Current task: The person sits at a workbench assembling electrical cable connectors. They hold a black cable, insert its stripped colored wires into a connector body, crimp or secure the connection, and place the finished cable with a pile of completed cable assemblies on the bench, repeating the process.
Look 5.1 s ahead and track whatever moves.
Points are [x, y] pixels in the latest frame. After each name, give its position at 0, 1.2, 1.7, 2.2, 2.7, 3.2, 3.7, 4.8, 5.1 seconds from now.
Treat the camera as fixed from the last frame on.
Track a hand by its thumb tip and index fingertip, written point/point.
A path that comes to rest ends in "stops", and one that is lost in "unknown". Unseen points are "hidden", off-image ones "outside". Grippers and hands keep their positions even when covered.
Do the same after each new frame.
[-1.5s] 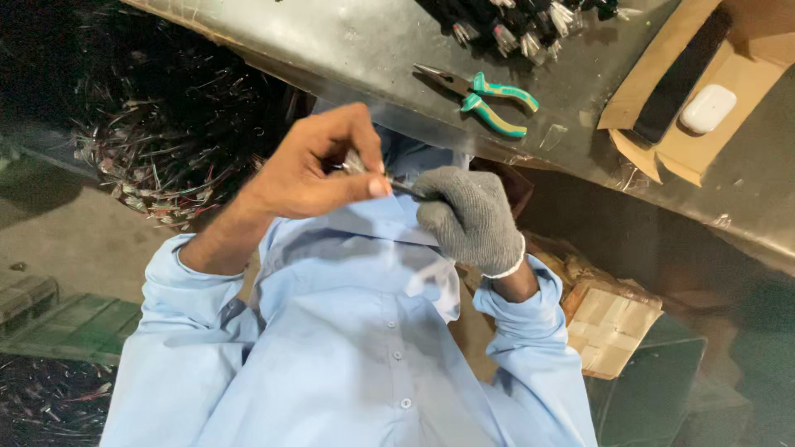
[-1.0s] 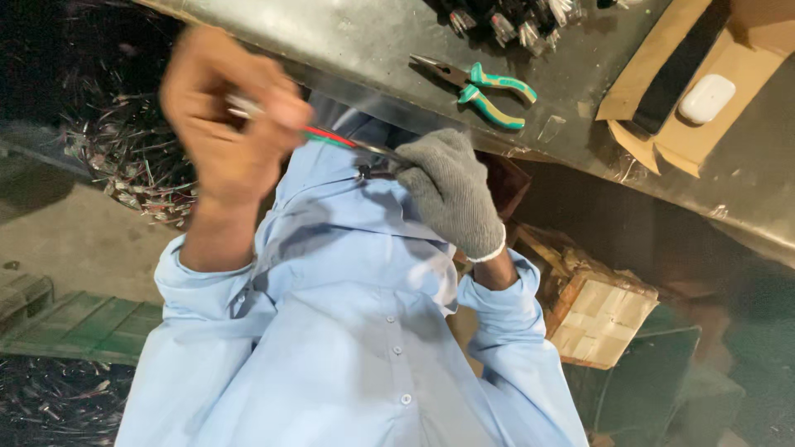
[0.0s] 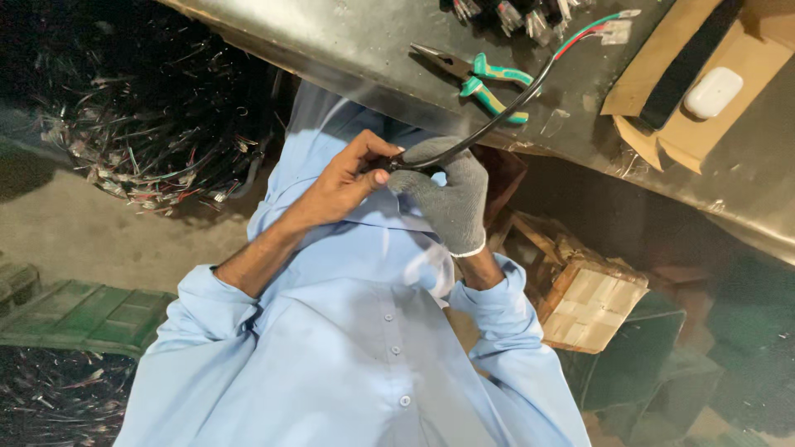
green and yellow needle-nose pliers: [476, 78] [459, 140] [394, 148] [401, 166] [395, 165] [388, 150] [399, 158] [456, 66] [460, 68]
black cable with switch connector: [502, 117] [458, 74] [452, 104] [448, 93] [448, 91] [447, 96] [454, 98] hidden hidden
left hand: [396, 171]/[403, 152] [384, 151]/[371, 99] [373, 162]/[364, 141] [377, 157]/[359, 124] [373, 148]/[362, 113] [375, 141]/[361, 101] [387, 150]/[369, 107] unknown
right hand: [397, 181]/[413, 161] [427, 128]/[472, 105] [389, 156]/[384, 131] [384, 176]/[396, 156] [376, 171]/[393, 157] [371, 155]/[383, 140] [378, 158]/[390, 138] [430, 72]/[468, 40] [482, 85]/[476, 53]

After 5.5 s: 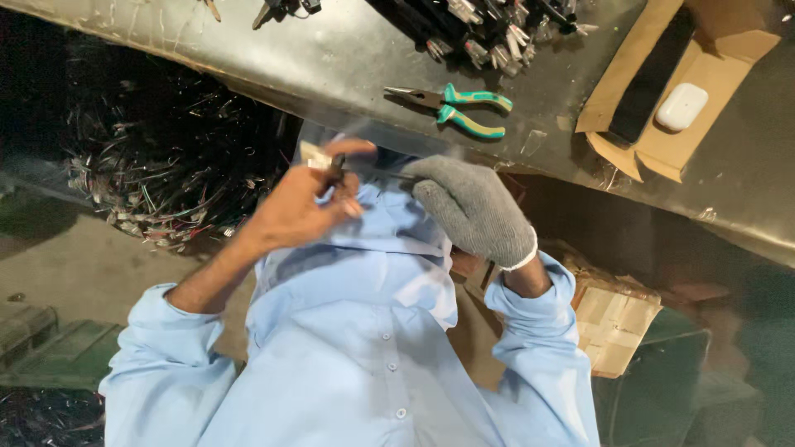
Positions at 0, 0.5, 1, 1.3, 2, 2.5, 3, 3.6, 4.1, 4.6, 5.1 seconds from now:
green and yellow needle-nose pliers: [450, 106] [450, 106] [450, 106] [450, 106] [450, 106] [444, 127] [389, 188] [396, 205] [390, 200] [386, 191] [396, 193]
black cable with switch connector: [391, 176] [407, 189] [474, 138] [480, 152] [461, 144] [424, 110] [439, 138] [426, 126] [427, 132] [435, 133] [436, 130]
left hand: [375, 211]/[376, 157] [382, 174]/[359, 154] [388, 201]/[389, 179] [387, 205]/[383, 180] [393, 199]/[399, 179] [364, 182]/[360, 146] [367, 202]/[362, 183] [374, 194]/[357, 166] [372, 186]/[362, 156] [369, 177]/[364, 149] [372, 177]/[373, 163]
right hand: [419, 186]/[410, 171] [414, 198]/[406, 174] [414, 179]/[408, 170] [389, 196]/[398, 176] [398, 193]/[408, 178] [431, 145]/[456, 114] [380, 196]/[380, 173] [381, 212]/[397, 198] [371, 206]/[387, 200] [372, 199]/[388, 191] [371, 192]/[380, 175]

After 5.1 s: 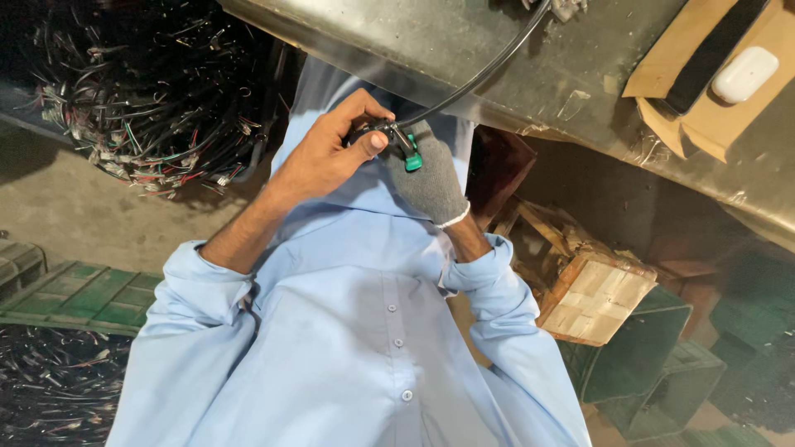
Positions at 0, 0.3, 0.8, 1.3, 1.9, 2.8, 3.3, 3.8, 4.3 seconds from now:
green and yellow needle-nose pliers: [410, 153] [424, 150] [473, 54] [487, 58] stops
black cable with switch connector: [470, 84] [273, 114] hidden hidden hidden hidden hidden hidden hidden
black cable with switch connector: hidden hidden hidden [560, 2] [515, 89] [339, 82] [541, 132] [552, 119] [484, 110]
left hand: [392, 135]/[393, 118] [312, 97]/[262, 61] unknown
right hand: [386, 149]/[396, 132] [395, 158]/[409, 139] [438, 58]/[486, 26] [534, 89]/[494, 82] [492, 123]/[475, 101] [418, 135]/[408, 119] [424, 149]/[424, 131] [399, 170]/[418, 148] [405, 157]/[405, 151]

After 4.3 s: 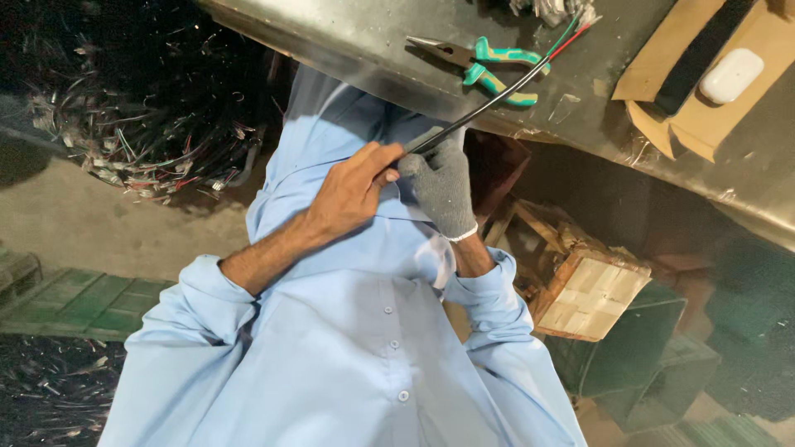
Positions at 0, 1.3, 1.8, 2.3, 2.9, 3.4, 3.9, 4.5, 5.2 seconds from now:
green and yellow needle-nose pliers: [478, 62] [406, 155] [400, 156] [410, 162] [433, 139] [474, 60] [483, 68] stops
black cable with switch connector: [479, 110] [459, 90] [464, 96] [483, 131] [175, 93] hidden hidden hidden hidden
black cable with switch connector: hidden hidden hidden hidden hidden hidden hidden [406, 168] [433, 108]
left hand: [394, 172]/[401, 148] [381, 155]/[366, 120] [374, 138]/[373, 109] [382, 155]/[382, 136] [274, 101]/[229, 81] unknown
right hand: [403, 158]/[402, 152] [391, 166]/[397, 142] [384, 165]/[401, 144] [388, 162]/[400, 143] [416, 141]/[428, 111] [440, 63]/[485, 31] [527, 100]/[476, 47] [428, 179]/[426, 162] [422, 155]/[418, 137]

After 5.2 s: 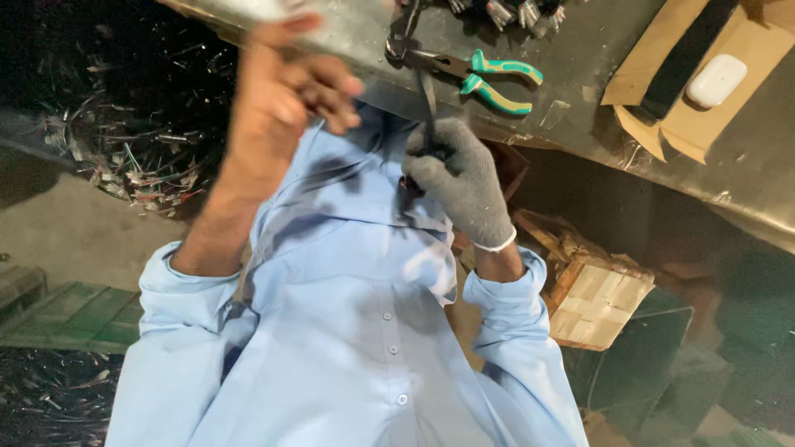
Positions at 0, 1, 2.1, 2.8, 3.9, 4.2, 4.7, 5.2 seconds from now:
green and yellow needle-nose pliers: [476, 75] [476, 75] [440, 157] [410, 164] [410, 168] [407, 168] [480, 79] [486, 73]
black cable with switch connector: [429, 114] [516, 149] [453, 94] [452, 93] [469, 111] [462, 101] hidden hidden
black cable with switch connector: [405, 17] [405, 17] [405, 17] [405, 17] [405, 17] [405, 17] [405, 17] [448, 44]
left hand: [307, 126]/[314, 71] [400, 173]/[409, 153] [388, 169]/[374, 130] [382, 166]/[372, 140] [381, 162]/[380, 147] [395, 157]/[377, 123] [213, 80]/[137, 54] [450, 41]/[436, 29]
right hand: [419, 159]/[415, 142] [399, 178]/[412, 161] [414, 156]/[425, 147] [392, 174]/[405, 155] [389, 170]/[402, 153] [385, 174]/[402, 161] [439, 99]/[485, 59] [475, 120]/[455, 98]

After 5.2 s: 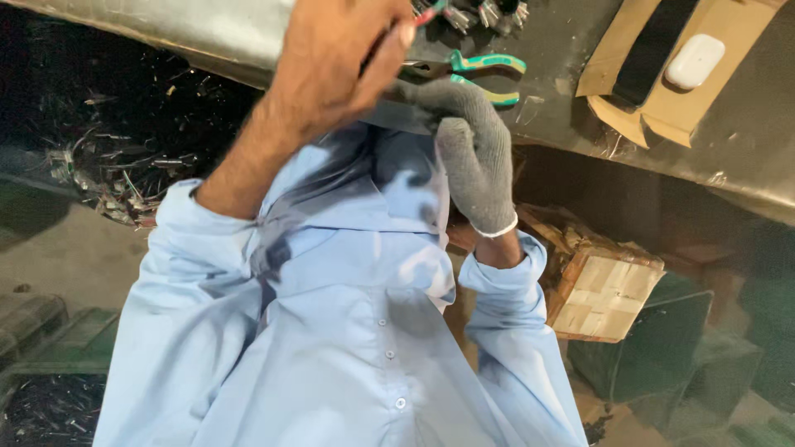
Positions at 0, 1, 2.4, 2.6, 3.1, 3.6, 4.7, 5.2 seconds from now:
green and yellow needle-nose pliers: [460, 72] [460, 72] [460, 72] [460, 72] [460, 72] [487, 178] [395, 169] [386, 174]
black cable with switch connector: [395, 50] [381, 146] [486, 134] [453, 122] [429, 100] [427, 103] [446, 109] [432, 105]
left hand: [414, 45]/[400, 35] [329, 125]/[296, 118] [386, 178]/[391, 159] [387, 178]/[390, 156] [352, 138]/[367, 132] [365, 171]/[351, 137] [363, 178]/[360, 155] [365, 163]/[357, 133]
right hand: [443, 120]/[426, 100] [405, 168]/[404, 145] [396, 173]/[403, 163] [400, 175]/[410, 155] [415, 149]/[429, 121] [454, 149]/[480, 143] [381, 174]/[385, 154] [371, 184]/[388, 170]

